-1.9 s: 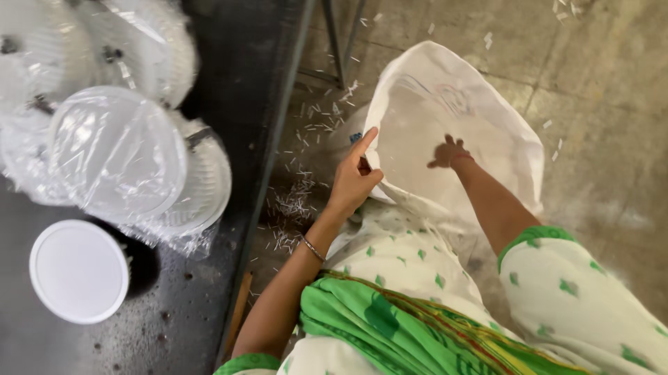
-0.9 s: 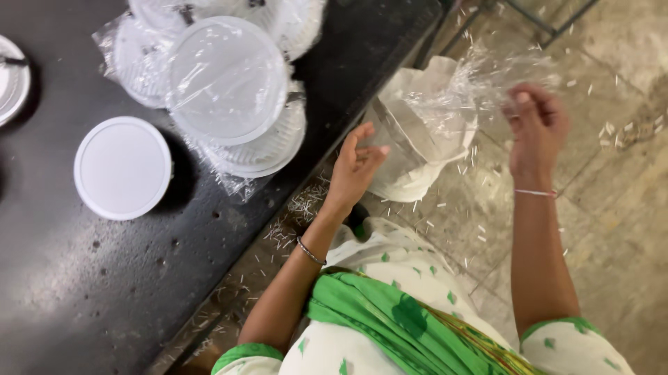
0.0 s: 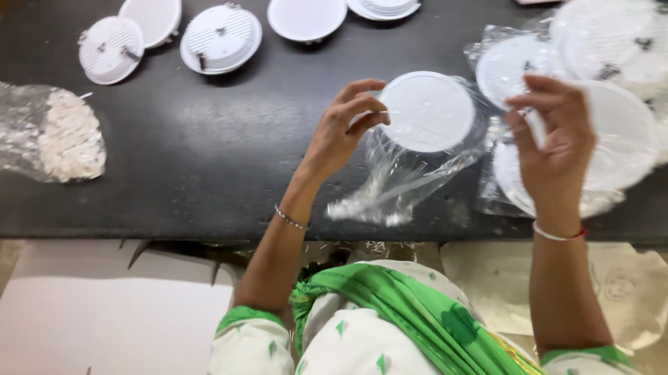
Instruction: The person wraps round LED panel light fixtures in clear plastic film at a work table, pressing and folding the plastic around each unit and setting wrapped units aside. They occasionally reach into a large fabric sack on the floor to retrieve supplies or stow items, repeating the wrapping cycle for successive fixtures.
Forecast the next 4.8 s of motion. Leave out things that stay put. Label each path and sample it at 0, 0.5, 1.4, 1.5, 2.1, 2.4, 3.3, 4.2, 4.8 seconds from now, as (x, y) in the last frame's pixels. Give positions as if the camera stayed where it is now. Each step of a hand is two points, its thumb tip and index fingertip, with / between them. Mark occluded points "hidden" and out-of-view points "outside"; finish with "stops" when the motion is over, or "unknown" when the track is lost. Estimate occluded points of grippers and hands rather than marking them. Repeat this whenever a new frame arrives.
round white LED panel light: (426, 111) (426, 111) (426, 111) (426, 111) (426, 111) (426, 111) (426, 111) (426, 111) (425, 143)
clear plastic bag: (417, 167) (340, 152) (297, 152) (296, 153) (301, 145) (294, 151) (304, 162) (293, 174) (286, 165)
left hand: (381, 116)/(386, 119) (392, 168)/(411, 168) (235, 156)/(231, 161) (232, 160)/(226, 164) (263, 97)/(265, 95) (279, 110)/(273, 100) (273, 148)/(252, 127) (342, 179)/(313, 142) (331, 165)/(332, 141)
right hand: (508, 114)/(511, 101) (306, 159)/(304, 120) (317, 175)/(318, 125) (315, 171)/(319, 122) (318, 171)/(316, 131) (316, 174)/(317, 127) (338, 233)/(335, 224) (412, 172)/(410, 140) (477, 120)/(472, 120)

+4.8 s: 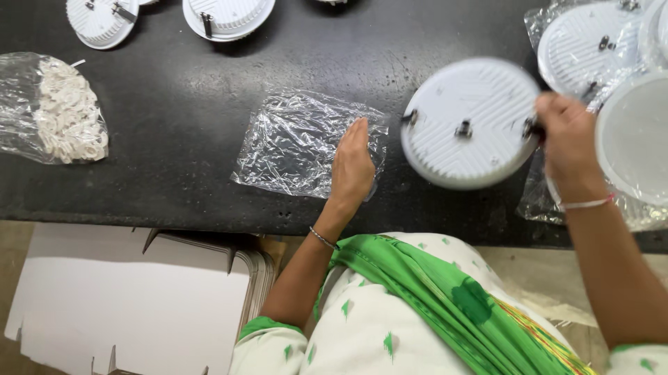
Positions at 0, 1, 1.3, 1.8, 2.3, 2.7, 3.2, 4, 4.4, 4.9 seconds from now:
round white LED panel light: (472, 123) (405, 146) (370, 120) (350, 115) (393, 137) (419, 177) (415, 181) (413, 190) (412, 192) (427, 199)
clear plastic bag: (308, 144) (349, 120) (360, 116) (357, 120) (397, 114) (421, 159) (416, 167) (414, 177) (412, 184) (431, 193)
left hand: (359, 145)/(361, 116) (426, 149)/(427, 113) (427, 153)/(435, 115) (382, 175)/(385, 127) (350, 110)/(364, 117) (383, 136)/(392, 129) (409, 123)/(401, 114) (413, 159)/(400, 114) (396, 157)/(405, 153) (391, 164)/(412, 151)
right hand: (541, 97)/(534, 96) (461, 145)/(449, 140) (422, 117)/(413, 114) (398, 112)/(394, 107) (479, 76)/(465, 72) (445, 135)/(423, 132) (428, 151)/(413, 138) (421, 147)/(416, 142) (419, 148)/(419, 147) (414, 172)/(422, 151)

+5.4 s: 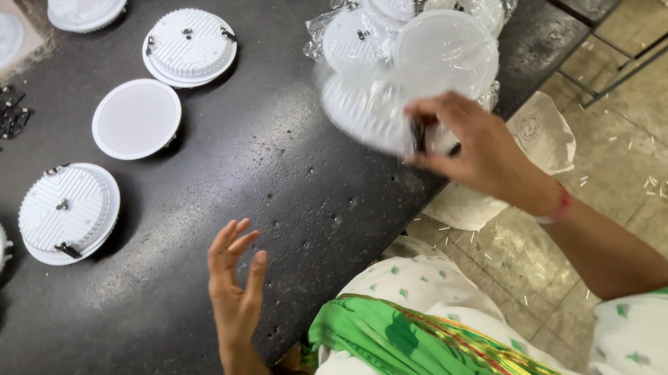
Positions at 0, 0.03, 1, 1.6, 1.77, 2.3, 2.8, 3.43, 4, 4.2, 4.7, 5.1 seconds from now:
white fabric sack: (511, 156) (511, 156) (511, 156) (508, 149) (500, 160) (477, 219) (585, 233) (510, 147) stops
round white LED panel light: (378, 107) (389, 87) (455, 47) stops
clear plastic bag: (378, 107) (389, 90) (456, 48) stops
clear plastic bag: hidden hidden hidden hidden hidden hidden hidden hidden (574, 148) (613, 131) (465, 165) (327, 199)
left hand: (263, 252)/(234, 221) (265, 253)/(236, 222) (372, 211)/(367, 194) (519, 205)/(518, 187) (500, 188)/(490, 169) (455, 204)/(457, 184) (547, 216)/(561, 184) (514, 169)/(497, 135) (555, 181)/(567, 123) (568, 161)/(581, 134) (432, 153)/(423, 157) (237, 232)/(240, 238)
right hand: (413, 165)/(414, 116) (415, 150)/(415, 106) (503, 101)/(507, 78) (505, 189)/(512, 174) (507, 216)/(504, 211) (516, 285)/(503, 279) (550, 219)/(545, 212) (541, 167)/(542, 162) (616, 150)/(635, 159) (647, 129)/outside (497, 148)/(482, 130) (370, 154)/(375, 149)

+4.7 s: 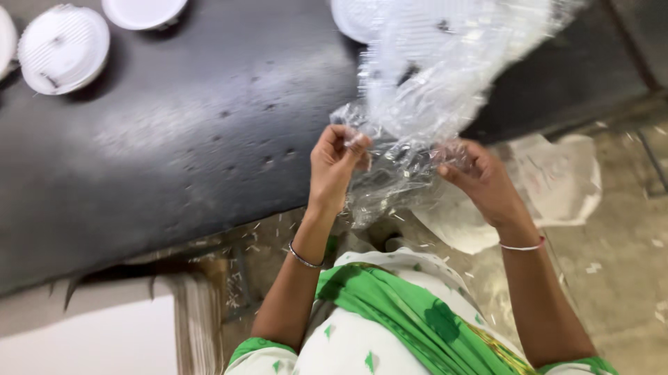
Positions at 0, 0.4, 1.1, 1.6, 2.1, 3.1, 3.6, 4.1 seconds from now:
clear plastic bag: (397, 167) (262, 138) (193, 136) (185, 136) (224, 122) (188, 151) (194, 152) (201, 155)
left hand: (362, 138)/(358, 139) (172, 129)/(177, 136) (225, 185)/(202, 159) (205, 160)/(199, 145) (266, 176)/(266, 153) (134, 189)/(129, 190) (201, 136)/(174, 115) (204, 139)/(171, 119)
right hand: (439, 165)/(439, 142) (316, 113)/(327, 112) (249, 115)/(258, 115) (232, 107)/(243, 104) (206, 126)/(195, 85) (235, 144)/(220, 108) (240, 197)/(220, 172) (185, 48)/(184, 41)

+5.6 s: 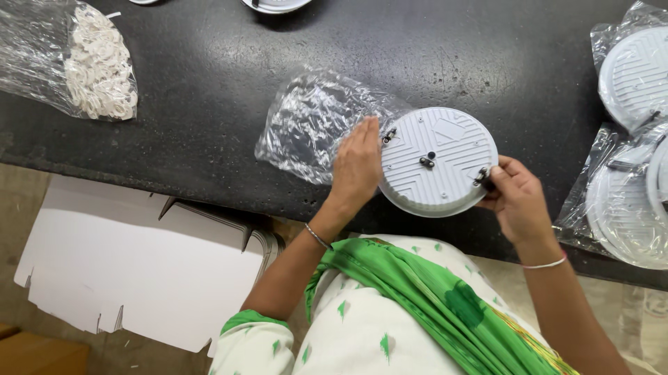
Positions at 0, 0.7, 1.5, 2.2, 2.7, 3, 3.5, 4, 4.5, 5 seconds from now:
round white LED panel light: (436, 160) (415, 151) (381, 133) (372, 112) (416, 198) (416, 197) (423, 199) (425, 203) (413, 202) (420, 198)
clear plastic bag: (324, 125) (369, 111) (373, 125) (376, 113) (423, 171) (423, 187) (425, 188) (428, 195) (414, 195) (421, 192)
left hand: (372, 142)/(372, 117) (413, 157)/(411, 132) (433, 166)/(433, 139) (399, 144)/(415, 138) (365, 131)/(384, 140) (405, 161)/(402, 145) (416, 148)/(411, 131) (441, 168)/(433, 158) (409, 165)/(414, 161) (405, 179)/(408, 161)
right hand: (496, 170)/(485, 161) (466, 164)/(458, 156) (429, 147)/(423, 131) (432, 142)/(419, 132) (445, 149)/(425, 146) (441, 168)/(420, 151) (426, 160)/(429, 161) (426, 150)/(419, 162) (426, 152)/(416, 162) (424, 169)/(415, 162)

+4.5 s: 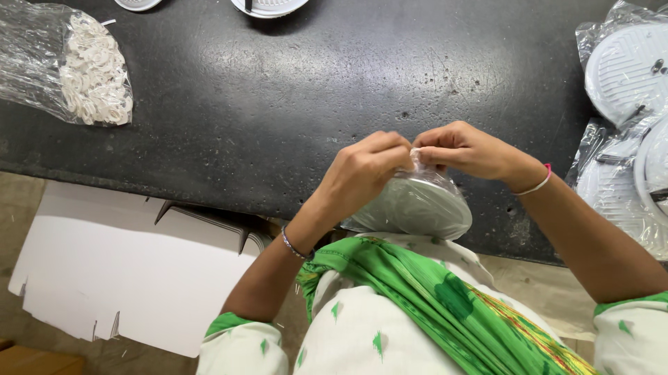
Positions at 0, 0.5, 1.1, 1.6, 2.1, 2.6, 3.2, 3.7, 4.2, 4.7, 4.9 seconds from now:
white fabric sack: (543, 297) (543, 297) (543, 297) (543, 297) (543, 297) (543, 297) (645, 321) (543, 339) outside (609, 348) (609, 348)
round white LED panel light: (409, 202) (415, 197) (409, 197) (434, 167) (539, 124) stops
clear plastic bag: (409, 195) (416, 192) (410, 194) (434, 167) (536, 123) stops
left hand: (404, 166)/(409, 162) (401, 180)/(403, 162) (394, 150)/(394, 144) (384, 140)/(380, 104) (354, 157)/(354, 139) (436, 205)/(445, 198) (546, 312)/(552, 296) (517, 294)/(536, 280) outside/(623, 371) (624, 313)/outside (593, 310)/(632, 278)
right hand: (420, 153)/(411, 164) (419, 170)/(410, 164) (400, 175)/(402, 152) (468, 137)/(467, 133) (545, 175)/(543, 171) (666, 312)/outside (540, 317)/(545, 316) (475, 364)/(476, 360) (582, 351)/(579, 347) (641, 318)/(640, 315) (632, 318)/(629, 313)

